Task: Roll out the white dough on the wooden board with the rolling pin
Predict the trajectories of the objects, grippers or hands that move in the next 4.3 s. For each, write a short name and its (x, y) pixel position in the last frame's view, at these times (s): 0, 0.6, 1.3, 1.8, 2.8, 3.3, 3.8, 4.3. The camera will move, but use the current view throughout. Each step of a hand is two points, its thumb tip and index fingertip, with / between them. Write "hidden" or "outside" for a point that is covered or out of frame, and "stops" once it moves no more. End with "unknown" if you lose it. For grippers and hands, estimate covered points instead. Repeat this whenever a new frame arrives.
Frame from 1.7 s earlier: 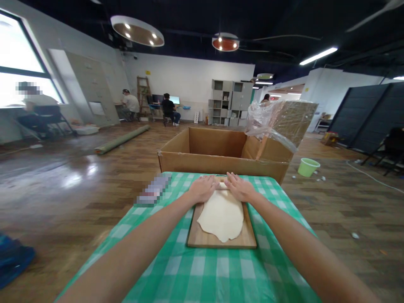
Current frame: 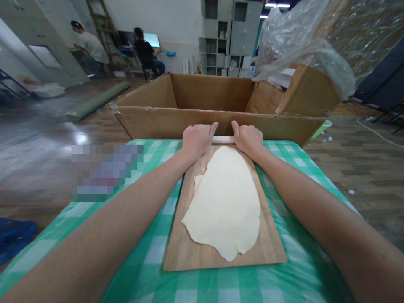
wooden rolling pin: (223, 140) (225, 168) (231, 192) (234, 214) (257, 213) (298, 187) (324, 207) hidden
white dough sheet: (225, 200) (225, 200) (225, 200) (225, 200) (225, 200) (224, 199) (227, 205) (226, 217)
left hand: (218, 124)/(209, 135) (216, 161)/(206, 163) (219, 184)/(225, 169) (224, 199)/(220, 173) (215, 184)/(203, 179) (223, 191)/(203, 176) (217, 183)/(211, 181) (222, 177)/(222, 184)
right hand: (232, 122)/(239, 133) (231, 143)/(240, 159) (230, 169)/(239, 164) (234, 184)/(237, 166) (290, 206)/(285, 203) (304, 200)/(304, 202) (283, 187)/(283, 188) (205, 190)/(231, 205)

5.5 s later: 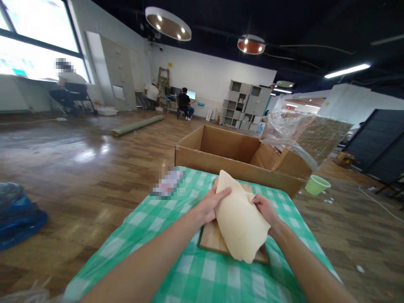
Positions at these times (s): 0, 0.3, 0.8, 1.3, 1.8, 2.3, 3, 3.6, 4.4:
wooden rolling pin: (277, 210) (277, 210) (277, 210) (277, 210) (277, 210) (277, 210) (278, 218) (250, 217) (253, 210)
left hand: (233, 190)/(231, 187) (234, 184)/(232, 182) (235, 211)/(233, 195) (243, 235)/(236, 205) (243, 237)/(236, 206) (240, 232)/(236, 206) (228, 213)/(226, 199) (230, 209)/(231, 205) (235, 194)/(228, 191)

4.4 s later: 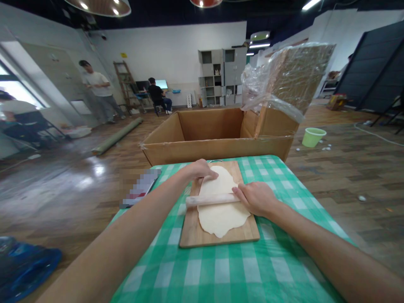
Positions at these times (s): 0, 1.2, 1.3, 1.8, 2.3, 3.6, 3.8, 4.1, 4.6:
wooden rolling pin: (218, 199) (211, 218) (211, 222) (209, 200) (214, 169) (216, 211) (215, 211) (212, 175) (214, 161)
left hand: (217, 177)/(208, 176) (210, 205)/(205, 206) (208, 210)/(204, 211) (207, 187)/(201, 186) unknown
right hand: (233, 189)/(242, 196) (233, 196)/(244, 202) (234, 197)/(244, 204) (231, 178)/(239, 183) (226, 160)/(227, 161) (227, 214)/(230, 189) (233, 198)/(234, 196) (231, 164)/(236, 173) (227, 160)/(229, 162)

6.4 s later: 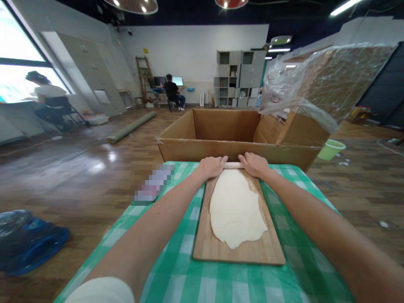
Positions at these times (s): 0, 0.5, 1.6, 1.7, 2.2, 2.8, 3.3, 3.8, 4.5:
wooden rolling pin: (233, 166) (233, 167) (233, 176) (233, 172) (235, 177) (236, 186) (234, 175) (234, 191) (234, 190)
left hand: (226, 162)/(223, 164) (227, 161)/(220, 166) (227, 173)/(227, 172) (227, 169)/(226, 168) (228, 175)/(226, 170) (229, 191)/(227, 182) (231, 168)/(223, 170) (232, 207)/(223, 184) (225, 189)/(222, 190)
right hand: (240, 158)/(244, 162) (240, 156)/(246, 165) (240, 177)/(240, 172) (239, 169)/(239, 168) (240, 182)/(243, 167) (244, 198)/(244, 183) (237, 172)/(240, 165) (243, 217)/(245, 187) (243, 180)/(240, 179)

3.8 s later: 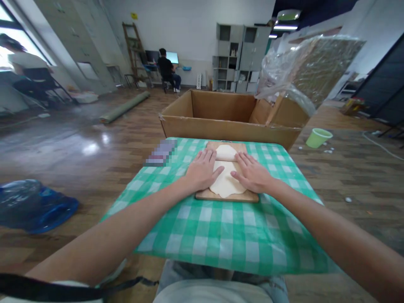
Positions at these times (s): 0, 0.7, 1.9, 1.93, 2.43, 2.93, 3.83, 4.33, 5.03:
wooden rolling pin: (225, 157) (226, 159) (228, 171) (227, 170) (223, 162) (224, 161) (224, 160) (224, 163) (226, 166)
left hand: (223, 168)/(217, 153) (219, 155)/(216, 158) (224, 177)/(217, 160) (224, 176)/(217, 160) (205, 147)/(211, 145) (324, 145)/(336, 157) (218, 152)/(216, 150) (217, 158)/(215, 155) (219, 161)/(214, 161)
right hand: (231, 174)/(235, 156) (233, 152)/(231, 152) (236, 186)/(240, 167) (236, 185)/(240, 167) (234, 164)/(236, 158) unknown

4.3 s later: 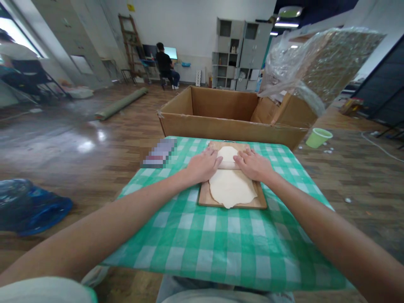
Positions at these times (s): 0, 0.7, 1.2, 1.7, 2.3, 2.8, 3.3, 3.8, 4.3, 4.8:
wooden rolling pin: (228, 165) (230, 168) (229, 167) (230, 163) (233, 172) (230, 166) (230, 163) (234, 178) (233, 174) (230, 159)
left hand: (221, 160)/(219, 156) (223, 163)/(218, 162) (223, 164)/(218, 157) (230, 151)/(223, 144) (230, 169)/(223, 159) (229, 158)/(224, 155) (229, 155)/(222, 153) (233, 186)/(225, 166) (232, 179)/(225, 161) (227, 153)/(226, 146)
right hand: (236, 161)/(237, 157) (235, 160)/(238, 160) (236, 162)/(237, 154) (236, 156)/(235, 151) (236, 173)/(243, 156) (235, 161)/(236, 152) (234, 157)/(232, 148) (236, 193)/(244, 165) (236, 182)/(241, 164) (232, 156)/(229, 147)

